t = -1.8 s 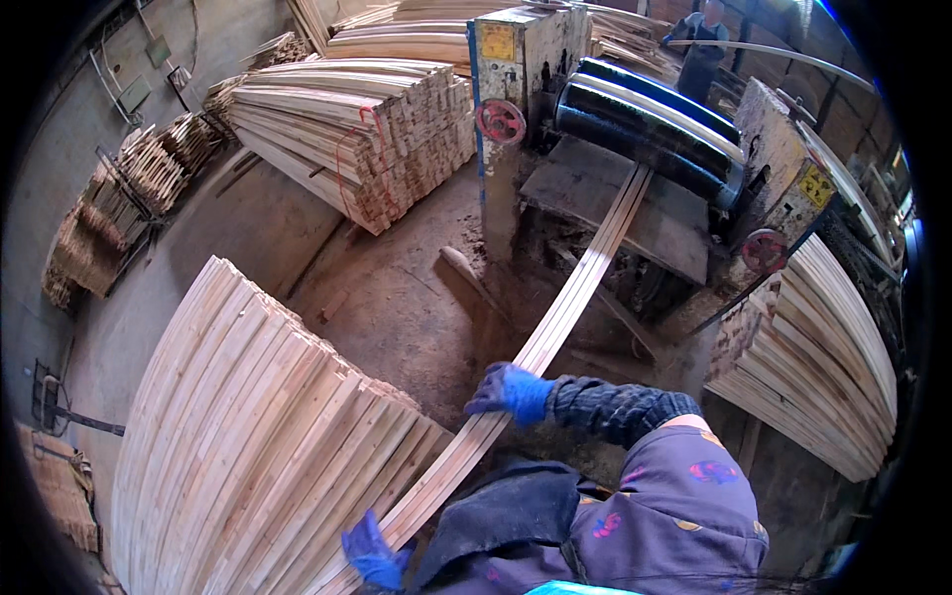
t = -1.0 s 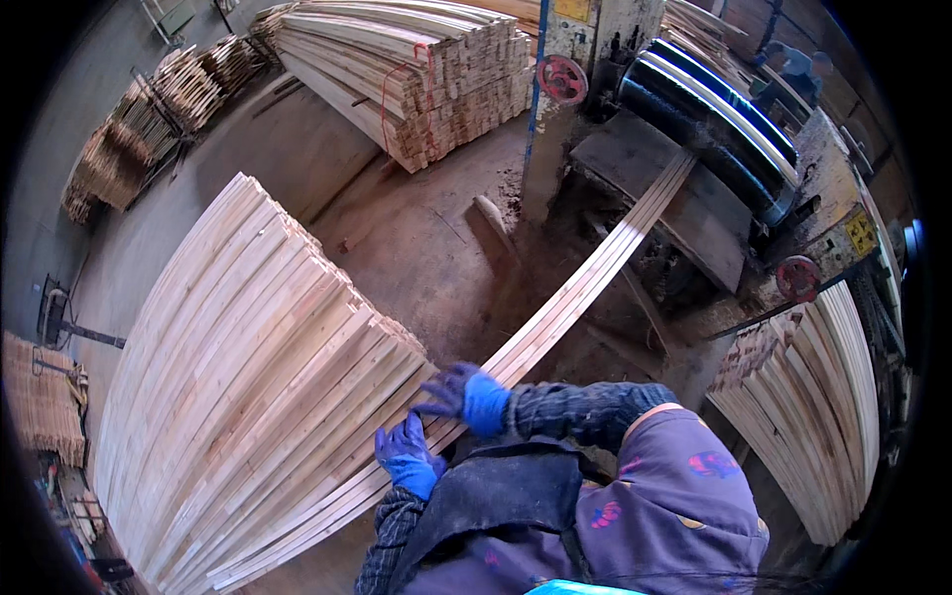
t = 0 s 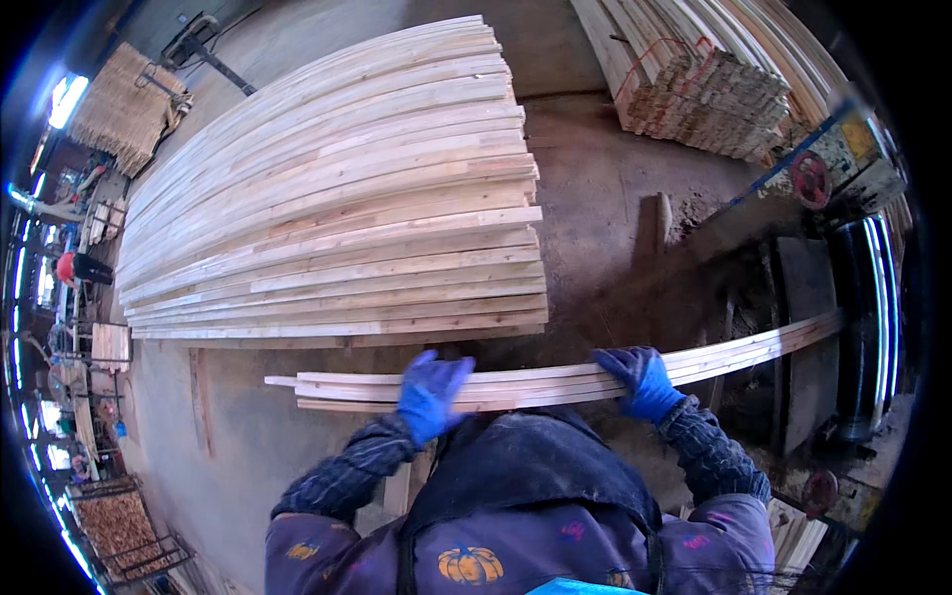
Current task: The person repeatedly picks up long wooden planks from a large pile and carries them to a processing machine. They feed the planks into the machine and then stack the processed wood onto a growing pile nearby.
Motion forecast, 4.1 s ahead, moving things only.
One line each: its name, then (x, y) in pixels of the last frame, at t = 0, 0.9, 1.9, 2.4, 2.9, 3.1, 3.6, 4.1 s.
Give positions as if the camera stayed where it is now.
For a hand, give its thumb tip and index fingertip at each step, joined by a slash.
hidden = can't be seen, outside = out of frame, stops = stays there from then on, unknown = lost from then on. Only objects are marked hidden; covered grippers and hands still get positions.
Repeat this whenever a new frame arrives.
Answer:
bundle of long pale wooden strips: (573, 384) (736, 348) (755, 278) hidden hidden hidden hidden hidden
bundle of long pale wooden strips: hidden hidden (331, 253) (318, 263) (324, 281) (314, 318) (387, 346) (529, 352)
left hand: (470, 412)/(468, 362) (586, 386)/(585, 356) (319, 259)/(327, 268) (311, 251)/(329, 258) (386, 275)/(401, 271) (436, 335)/(444, 325) (306, 361)/(316, 326) (407, 360)/(412, 317)
right hand: (612, 393)/(596, 355) (610, 382)/(603, 336) (536, 219)/(551, 223) (548, 219)/(557, 224) (368, 253)/(376, 246) (360, 324)/(364, 311) (589, 385)/(587, 339) (672, 371)/(678, 323)

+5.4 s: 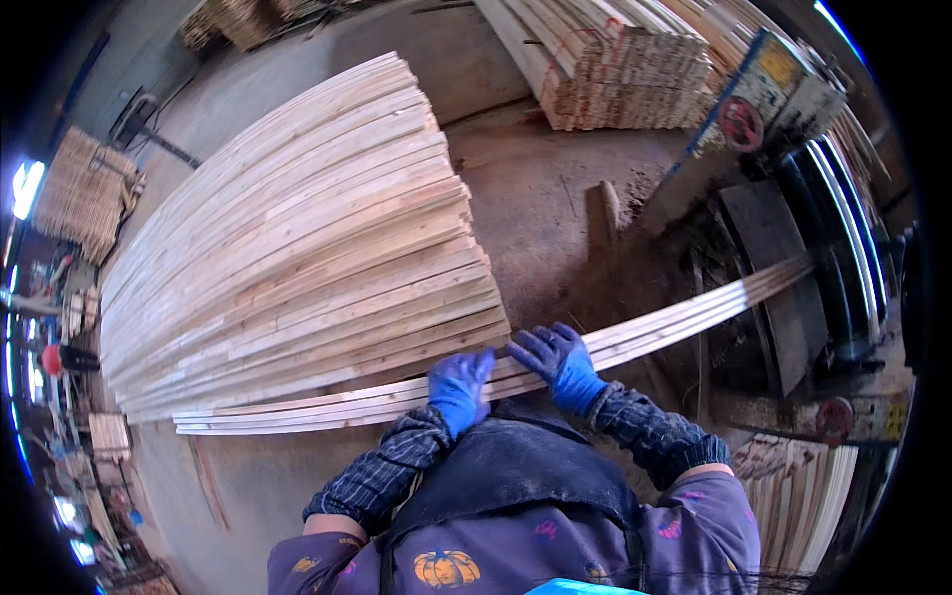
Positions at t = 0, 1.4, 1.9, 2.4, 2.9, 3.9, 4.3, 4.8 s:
bundle of long pale wooden strips: (513, 375) (509, 399) (696, 321) (735, 300) (761, 277) (701, 298) hidden hidden
left hand: (483, 398)/(484, 348) (403, 446)/(431, 390) (534, 388)/(555, 345) (590, 387)/(602, 333) (396, 358)/(379, 328) (327, 388)/(343, 397) (322, 386)/(344, 382) (322, 387)/(342, 386)
right hand: (537, 374)/(516, 340) (624, 381)/(618, 336) (592, 366)/(575, 329) (621, 348)/(610, 317) (709, 297)/(704, 294) (519, 325)/(529, 313) (531, 325)/(540, 323) (553, 343)/(553, 341)

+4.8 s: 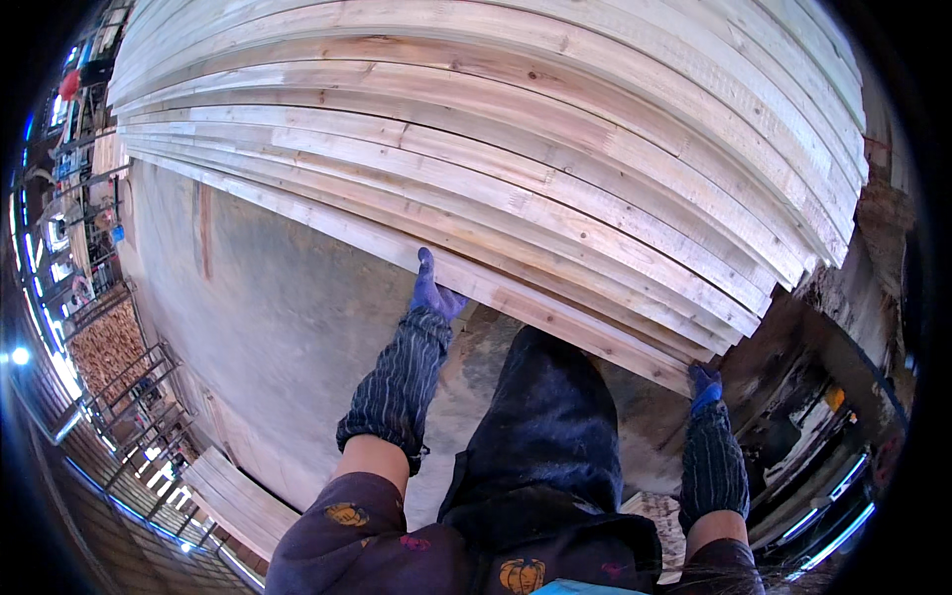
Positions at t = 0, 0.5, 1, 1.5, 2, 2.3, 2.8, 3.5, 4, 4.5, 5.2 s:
bundle of long pale wooden strips: (416, 256) (408, 291) (404, 297) (563, 415) (709, 474) (705, 467) (742, 477) (748, 490) (750, 506) (757, 512) (786, 515)
left hand: (421, 250)/(446, 245) (543, 383)/(563, 375) (382, 347)/(408, 298) (447, 408)/(460, 366) (638, 468)/(694, 445) (645, 471)/(706, 455) (519, 383)/(555, 343) (578, 448)/(634, 417) (570, 457)/(620, 421) (554, 474)/(597, 466) (607, 460)/(624, 428)
right hand: (690, 365)/(691, 361) (468, 359)/(466, 309) (667, 497)/(675, 444) (704, 494)/(722, 468) (722, 492)/(759, 483) (715, 479)/(736, 462) (761, 478)/(785, 470) (732, 476)/(742, 472) (686, 480)/(704, 476) (710, 502)/(735, 487) (712, 393)/(745, 355)

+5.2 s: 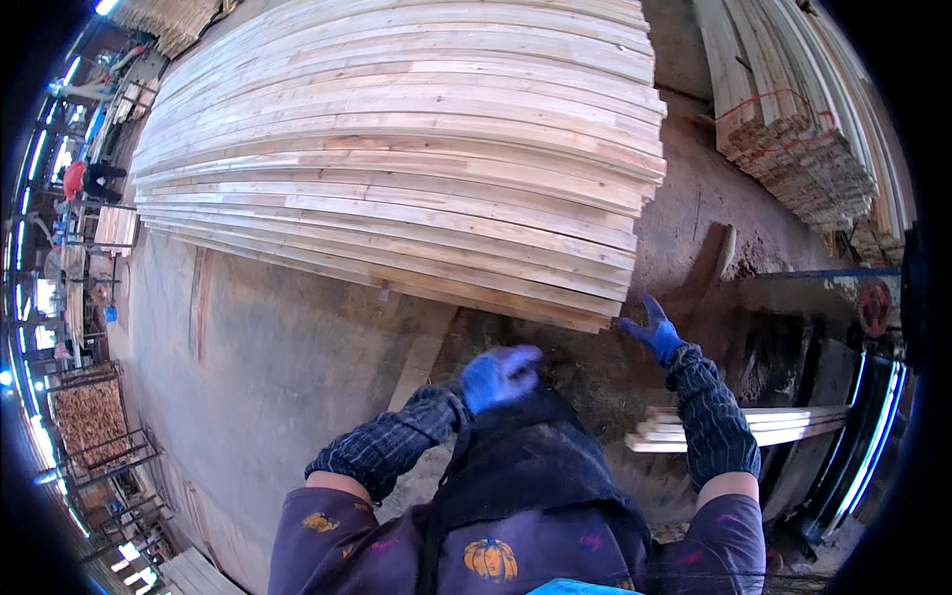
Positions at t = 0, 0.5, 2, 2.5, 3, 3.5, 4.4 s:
bundle of long pale wooden strips: hidden (382, 269) (355, 312) (498, 384) (645, 383) (653, 388) (649, 392)
left hand: (530, 377)/(536, 348) (386, 263)/(399, 270) (367, 335)/(381, 295) (386, 361)/(398, 333) (562, 376)/(588, 337) (487, 368)/(511, 317) (550, 394)/(571, 350)
right hand: (620, 326)/(644, 295) (615, 319)/(627, 308) (603, 421)/(600, 393) (657, 449)/(666, 413) (668, 404)/(691, 364) (700, 413)/(712, 382) (619, 395)/(610, 367)

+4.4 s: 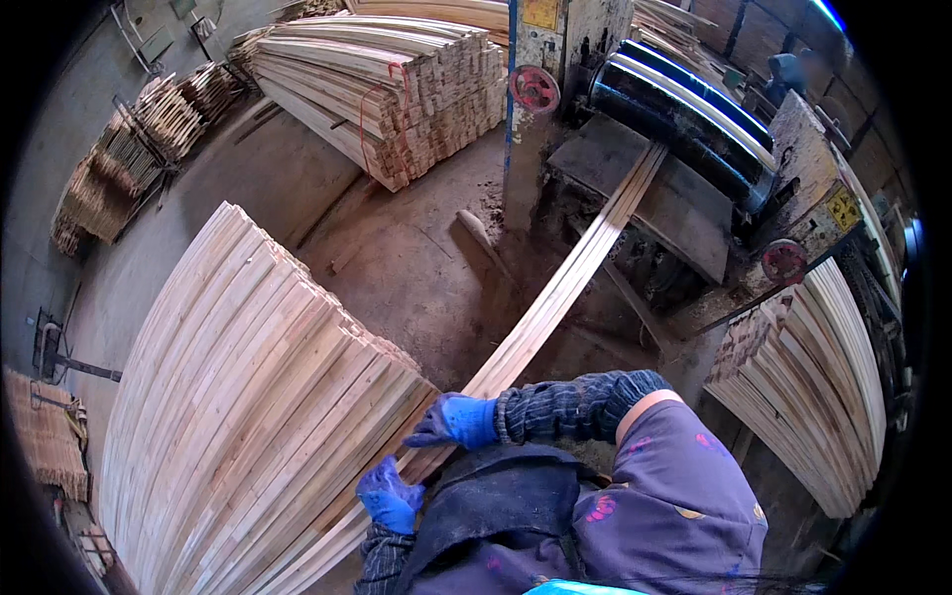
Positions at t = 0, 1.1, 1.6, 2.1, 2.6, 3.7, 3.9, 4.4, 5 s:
bundle of long pale wooden strips: (469, 405) (509, 362) (569, 262) (603, 191) (638, 153) (627, 159) (612, 156) hidden hidden
left hand: (423, 484)/(392, 454) (439, 489)/(398, 452) (458, 445)/(421, 410) (519, 344)/(481, 311) (569, 267)/(541, 235) (631, 168)/(619, 161) (618, 163)/(611, 161) (618, 173)/(616, 166) (580, 195)/(569, 173)
right hand: (446, 436)/(407, 438) (466, 405)/(435, 402) (524, 307)/(521, 305) (560, 231)/(553, 219) (601, 220)/(595, 184) (623, 186)/(623, 173) (618, 196)/(617, 175) (618, 198)/(616, 188) (617, 192)/(621, 170)

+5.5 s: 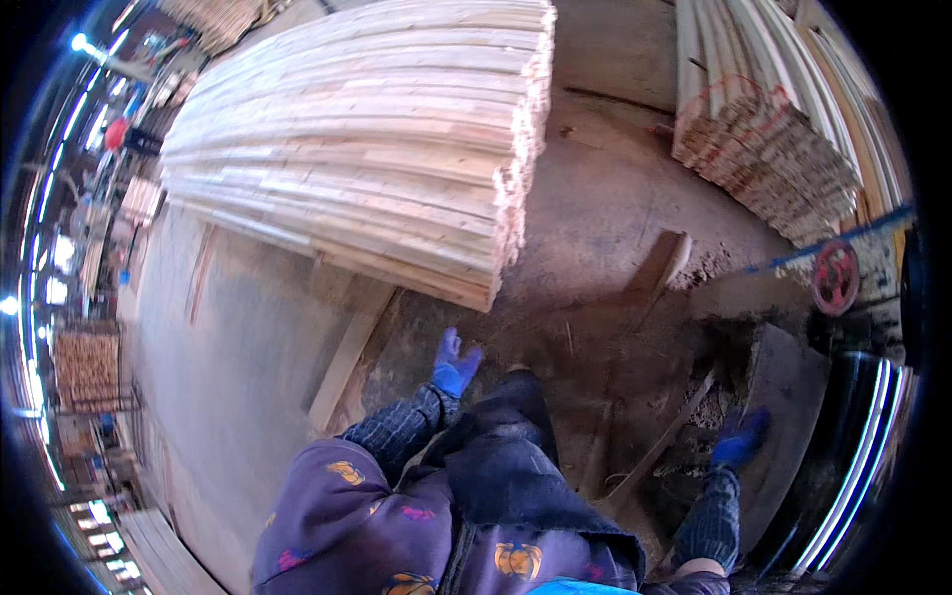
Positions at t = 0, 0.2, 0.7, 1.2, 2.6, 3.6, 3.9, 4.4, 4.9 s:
bundle of long pale wooden strips: (335, 256) (335, 256) (335, 256) (331, 263) (291, 238) (398, 319) (475, 334) (444, 329) (423, 275)
left hand: (478, 352)/(457, 328) (426, 354)/(409, 341) (371, 281)/(374, 287) (341, 262)/(357, 266) (300, 253)/(288, 228) (294, 280)/(309, 249) (376, 304)/(390, 266) (397, 315)/(420, 279) (364, 264)/(384, 232)
right hand: (764, 415)/(767, 406) (667, 405)/(695, 391) (517, 316)/(536, 304) (520, 326)/(531, 320) (382, 283)/(384, 254) (621, 412)/(644, 379) (603, 391)/(623, 353) (616, 408)/(620, 381) (610, 361)/(609, 315)

